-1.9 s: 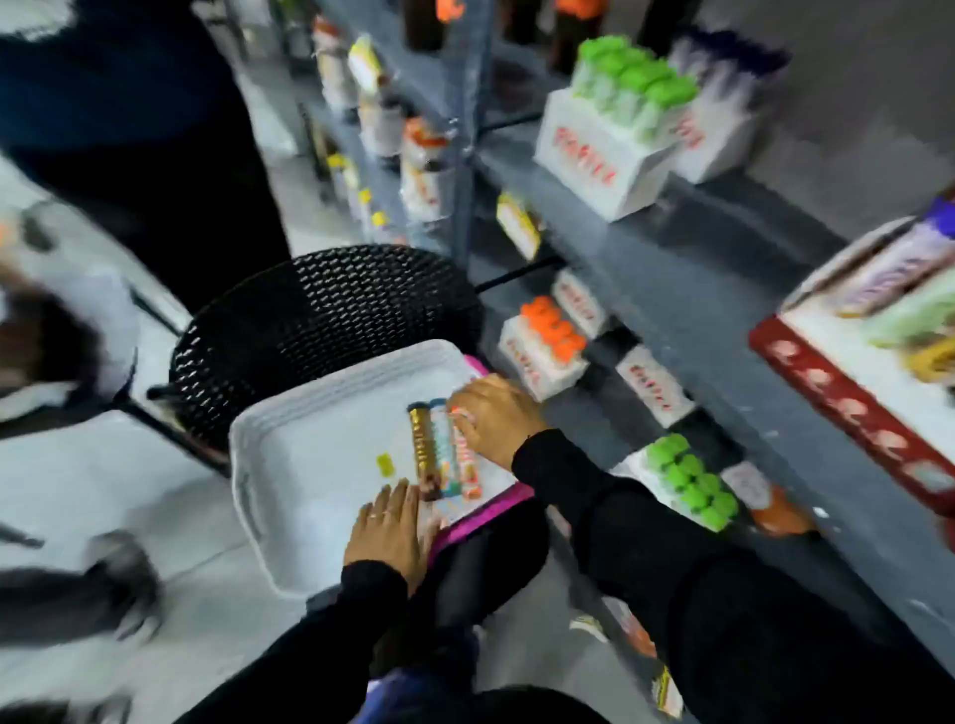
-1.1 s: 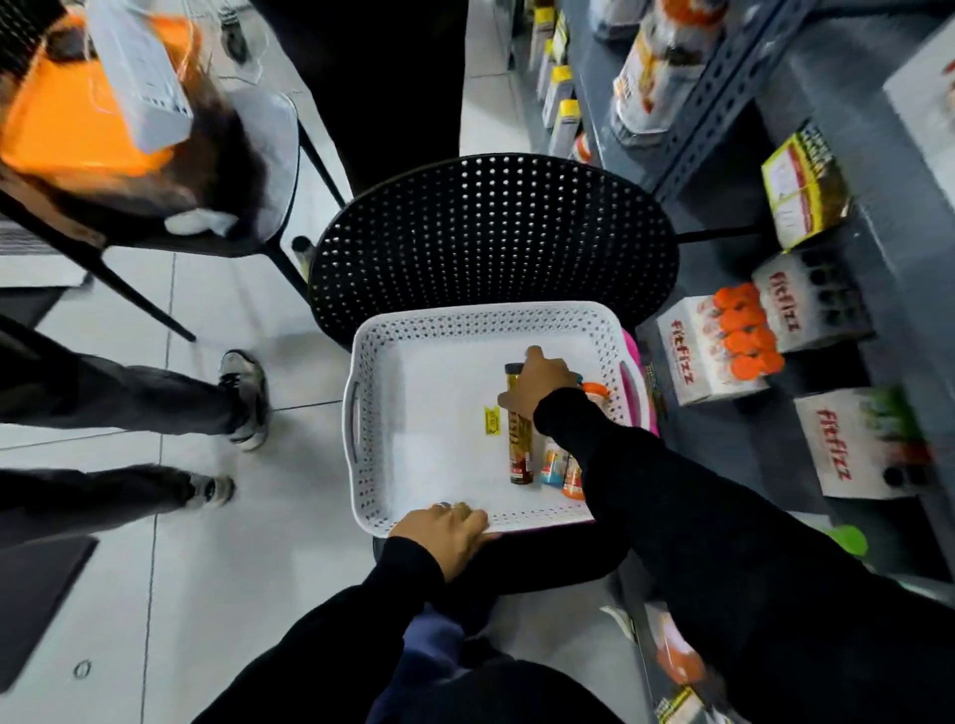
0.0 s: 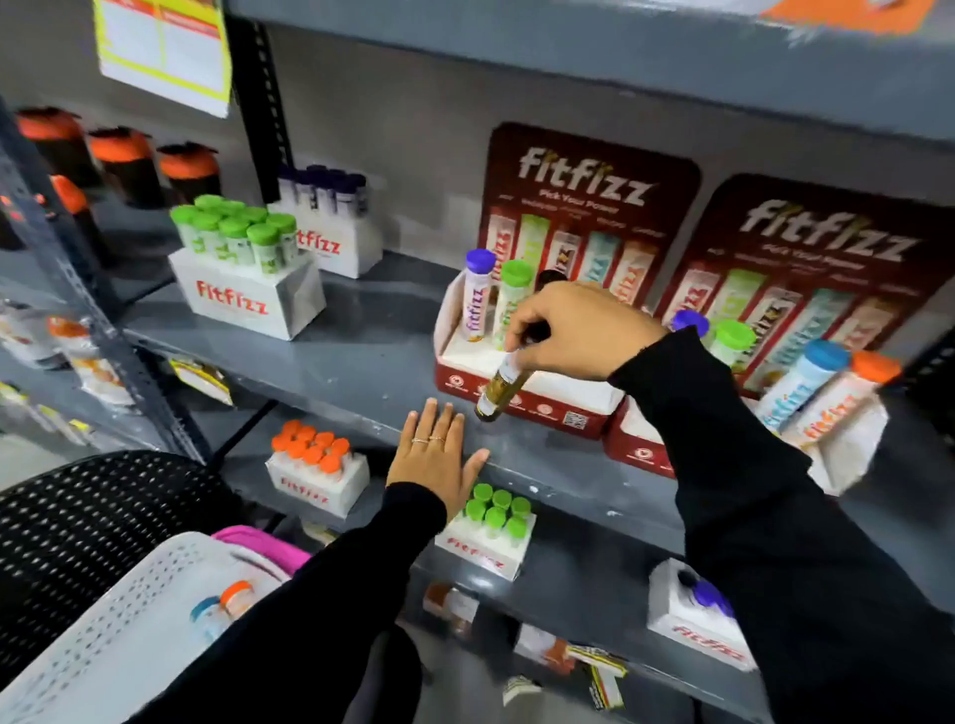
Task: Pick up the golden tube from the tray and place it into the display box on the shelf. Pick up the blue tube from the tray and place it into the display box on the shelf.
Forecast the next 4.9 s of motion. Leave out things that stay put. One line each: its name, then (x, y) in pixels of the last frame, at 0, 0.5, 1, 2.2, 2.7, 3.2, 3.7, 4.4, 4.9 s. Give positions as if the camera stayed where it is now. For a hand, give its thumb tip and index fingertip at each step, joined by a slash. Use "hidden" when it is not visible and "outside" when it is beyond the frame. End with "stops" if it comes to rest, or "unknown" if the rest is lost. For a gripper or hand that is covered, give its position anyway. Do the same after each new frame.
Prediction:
golden tube with dark cap: (509, 375) (610, 382) (721, 383) (765, 371) stops
blue tube: (213, 622) (213, 622) (213, 622) (213, 622) (213, 622) (213, 622) (235, 647) (557, 367) (609, 336)
orange tube: (242, 603) (242, 603) (242, 603) (242, 603) (242, 603) (242, 603) (302, 539) (575, 402) (238, 604)
left hand: (486, 437)/(450, 426) (509, 437)/(473, 404) (509, 438)/(474, 405) (419, 550)/(399, 519) outside outside outside (479, 435)/(451, 440) (480, 431)/(458, 397)
right hand: (512, 353)/(505, 353) (615, 350)/(602, 323) (752, 346)/(733, 323) (445, 400)/(412, 364) (180, 629)/(191, 601) (208, 632)/(201, 614) (218, 621)/(239, 584) (555, 327)/(567, 315) (631, 301)/(608, 276)

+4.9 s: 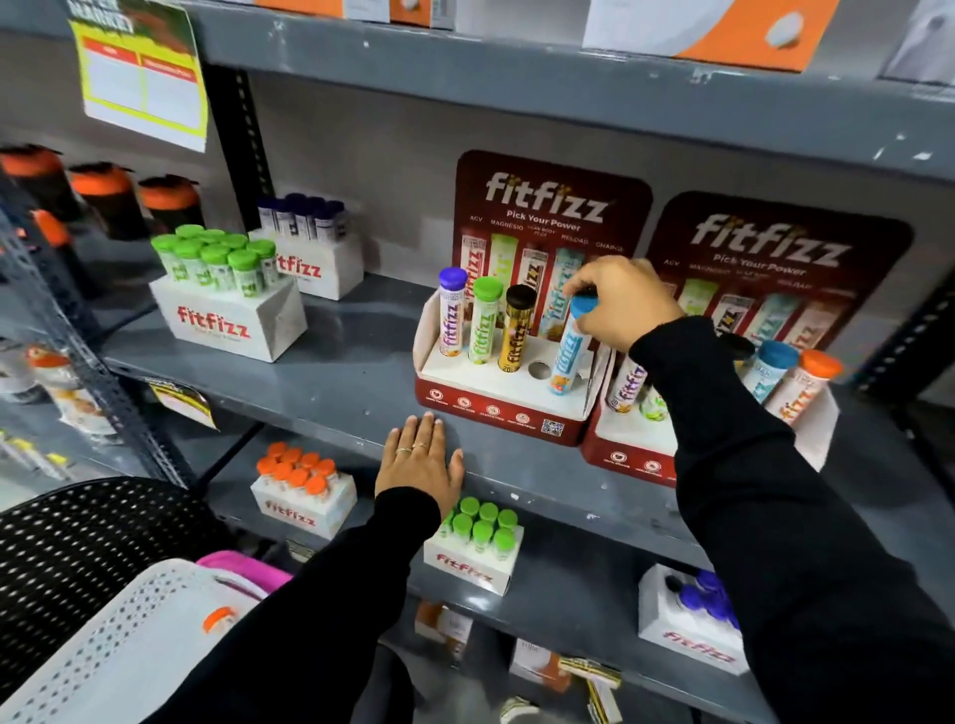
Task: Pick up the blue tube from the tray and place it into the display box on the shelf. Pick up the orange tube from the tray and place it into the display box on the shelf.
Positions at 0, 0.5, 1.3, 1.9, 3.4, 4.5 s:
blue tube: (571, 345) (571, 339) (547, 335) (544, 338) hidden hidden
left hand: (458, 444)/(436, 411) (458, 444)/(438, 411) (459, 444)/(438, 411) (456, 446)/(436, 413) outside (474, 450)/(438, 418)
right hand: (590, 311)/(568, 289) (579, 319)/(574, 282) (575, 307)/(545, 279) (554, 317)/(561, 300) (202, 649)/(208, 655) (545, 318)/(543, 302)

